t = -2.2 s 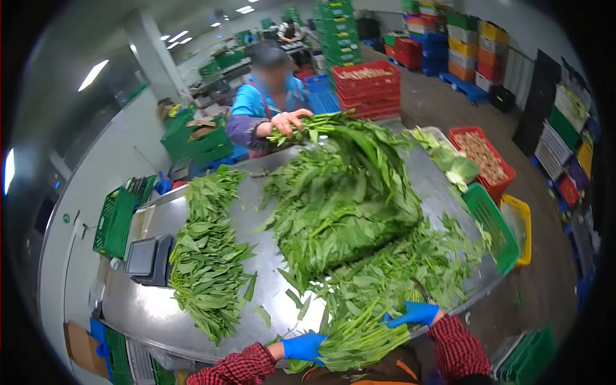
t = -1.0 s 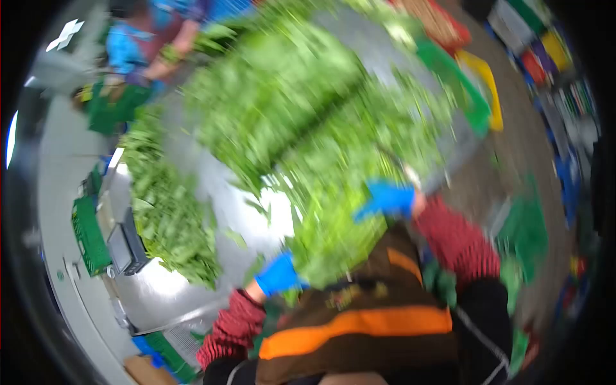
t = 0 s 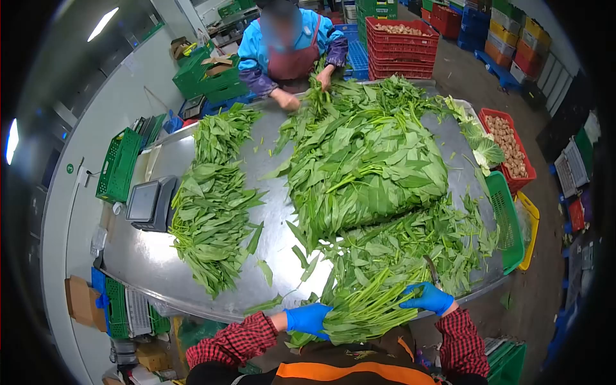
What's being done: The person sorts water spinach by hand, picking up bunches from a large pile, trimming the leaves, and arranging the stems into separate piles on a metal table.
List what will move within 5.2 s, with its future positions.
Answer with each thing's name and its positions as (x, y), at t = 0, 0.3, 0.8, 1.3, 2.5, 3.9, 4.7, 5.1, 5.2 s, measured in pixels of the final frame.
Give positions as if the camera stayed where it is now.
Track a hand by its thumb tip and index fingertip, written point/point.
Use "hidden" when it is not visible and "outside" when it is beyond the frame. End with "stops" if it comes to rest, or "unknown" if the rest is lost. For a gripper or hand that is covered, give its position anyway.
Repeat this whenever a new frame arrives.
large bunch of water spinach: (366, 311) (365, 310) (350, 298) (349, 283) (358, 282) (331, 271) (343, 268) (332, 270) (341, 273)
left hand: (330, 338)/(340, 319) (328, 337)/(339, 318) (324, 335)/(333, 309) (322, 326)/(331, 295) (328, 321)/(334, 295) (307, 263)/(324, 257) (311, 255)/(335, 249) (309, 262)/(330, 255) (318, 269)/(338, 259)
right hand: (402, 306)/(402, 297) (414, 290)/(413, 284) (413, 291)/(425, 264) (393, 275)/(387, 267) (409, 255)/(412, 249) (430, 268)/(435, 253) (411, 273)/(402, 270) (527, 269)/(526, 260) (502, 267)/(500, 257)

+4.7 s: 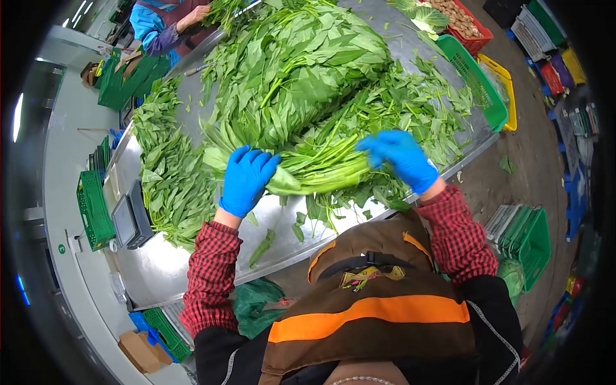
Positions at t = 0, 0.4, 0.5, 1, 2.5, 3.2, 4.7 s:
large bunch of water spinach: (294, 171) (286, 179) (296, 177) (323, 175) (281, 184) (272, 187) (328, 204)
left hand: (261, 174)/(279, 155) (259, 181)/(274, 163) (272, 184)/(284, 164) (300, 211)/(297, 183) (276, 204)/(293, 190) (259, 225)/(289, 201) (304, 253)/(318, 217)
right hand: (371, 146)/(361, 146) (518, 115)/(513, 105) (486, 113)/(478, 102) (375, 151)/(372, 137) (379, 126)/(370, 121) (358, 106)/(349, 108) (395, 131)/(404, 98)

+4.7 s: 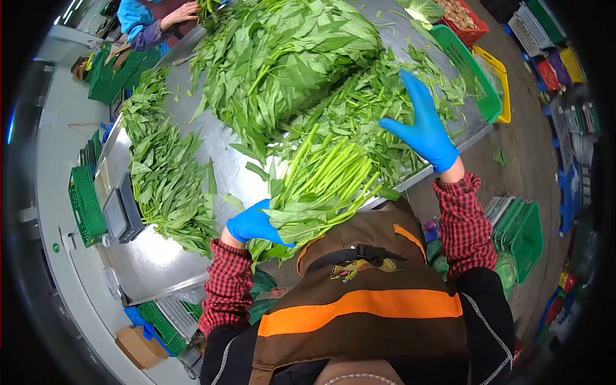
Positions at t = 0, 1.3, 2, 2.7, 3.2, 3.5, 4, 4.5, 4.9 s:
large bunch of water spinach: (316, 193) (357, 149) (361, 150) (197, 131) (367, 138) (361, 136) (324, 137) (154, 189) (169, 188)
left hand: (291, 243)/(305, 207) (351, 190)/(358, 188) (360, 190)/(361, 185) (239, 136)/(245, 126) (359, 175)/(369, 179) (364, 187)/(366, 182) (314, 188)/(312, 169) (168, 223)/(162, 210) (157, 223)/(153, 214)
right hand: (385, 118)/(394, 84) (374, 195)/(365, 192) (369, 193)/(362, 182) (487, 121)/(474, 113) (358, 194)/(357, 179) (348, 203)/(359, 179) (364, 199)/(366, 187) (312, 208)/(317, 198) (288, 202)/(294, 192)

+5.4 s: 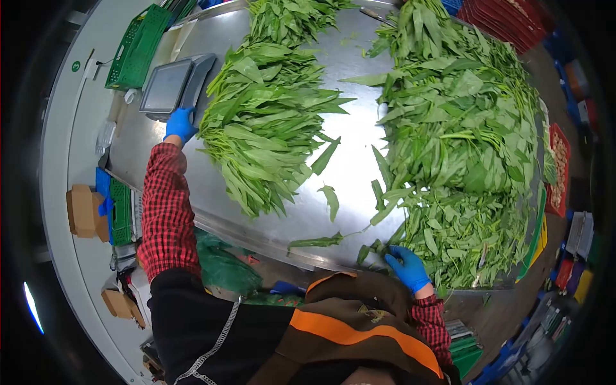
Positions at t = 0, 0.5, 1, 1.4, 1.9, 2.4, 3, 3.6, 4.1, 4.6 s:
small curved knife with pale handle: (481, 262) (481, 262) (481, 256) (517, 273) (526, 278) (497, 251) stops
heap of loose leaf trimmings: (462, 236) (462, 236) (455, 222) (498, 225) (521, 234) stops
smaller bunch of water spinach: hidden hidden hidden hidden hidden hidden hidden (504, 138) (532, 154) (537, 176)
sprig of a few water spinach stems: hidden hidden hidden hidden hidden (453, 135) (466, 151) (465, 208) (455, 196) (490, 169)
left hand: (196, 129)/(195, 110) (344, 255)/(351, 214) (454, 230)/(450, 214) (519, 254)/(523, 229) (539, 239)/(545, 227) (464, 247)/(464, 241) (479, 194)/(476, 179) (484, 206)/(479, 199) (479, 187)/(477, 185) (521, 191)/(510, 170)
right hand: (388, 258)/(392, 248) (456, 281)/(457, 278) (475, 269)/(475, 268) (513, 275)/(512, 273) (521, 281)/(521, 278) (519, 234)/(523, 228) (485, 159)/(487, 155) (510, 112)/(518, 120) (544, 138)/(539, 132) (541, 179)/(537, 157)

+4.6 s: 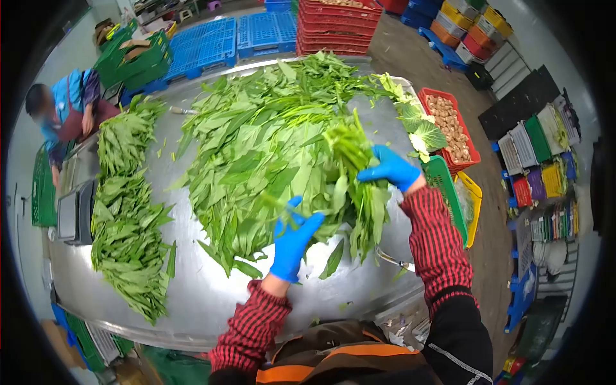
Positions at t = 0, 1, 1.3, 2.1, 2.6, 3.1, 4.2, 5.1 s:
small curved knife with pale handle: (397, 262) (395, 267) (401, 271) (389, 284) (377, 284) (398, 278) stops
smaller bunch of water spinach: (356, 178) (297, 311) (329, 292) (340, 290) (362, 316) (354, 307) (318, 287) (319, 331)
left hand: (319, 221)/(302, 202) (314, 311)/(309, 297) (354, 293)/(343, 281) (362, 293)/(350, 279) (367, 306)/(374, 290) (354, 269)/(363, 264) (325, 312)/(319, 293) (315, 358)/(306, 331)
right hand: (360, 179)/(350, 155) (403, 274)/(406, 265) (401, 267)/(398, 265) (391, 288)/(389, 287) (382, 290)/(381, 286) (362, 325)/(348, 296) (335, 282)/(320, 277) (346, 315)/(344, 299)

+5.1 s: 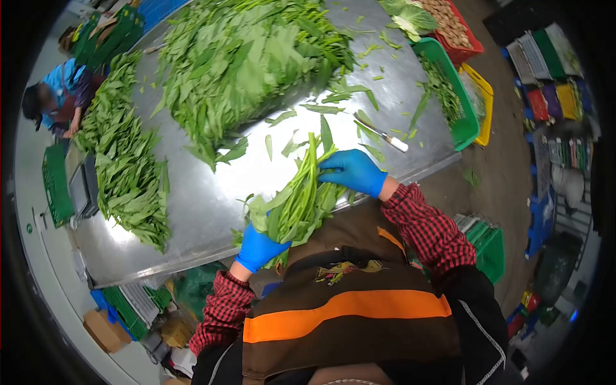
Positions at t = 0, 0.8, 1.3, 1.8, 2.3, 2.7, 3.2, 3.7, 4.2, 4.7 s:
smaller bunch of water spinach: (294, 204) (264, 191) (253, 188) (255, 181) (241, 172) (237, 169) (244, 170) (247, 171) (274, 192) (285, 212)
left hand: (294, 242)/(280, 206) (238, 190)/(260, 173) (227, 183)/(247, 165) (226, 175)/(250, 158) (223, 162)/(241, 143) (206, 168)/(220, 145) (217, 172)/(226, 145) (213, 171)/(225, 149) (258, 225)/(259, 187) (277, 247)/(276, 207)
right hand: (323, 182)/(319, 163) (372, 121)/(369, 113) (379, 134)/(381, 133) (303, 123)/(296, 134) (283, 178)/(265, 164) (325, 135)/(321, 124) (347, 108)/(345, 111) (364, 96)/(360, 93) (327, 143)/(324, 145) (328, 198)/(321, 186)

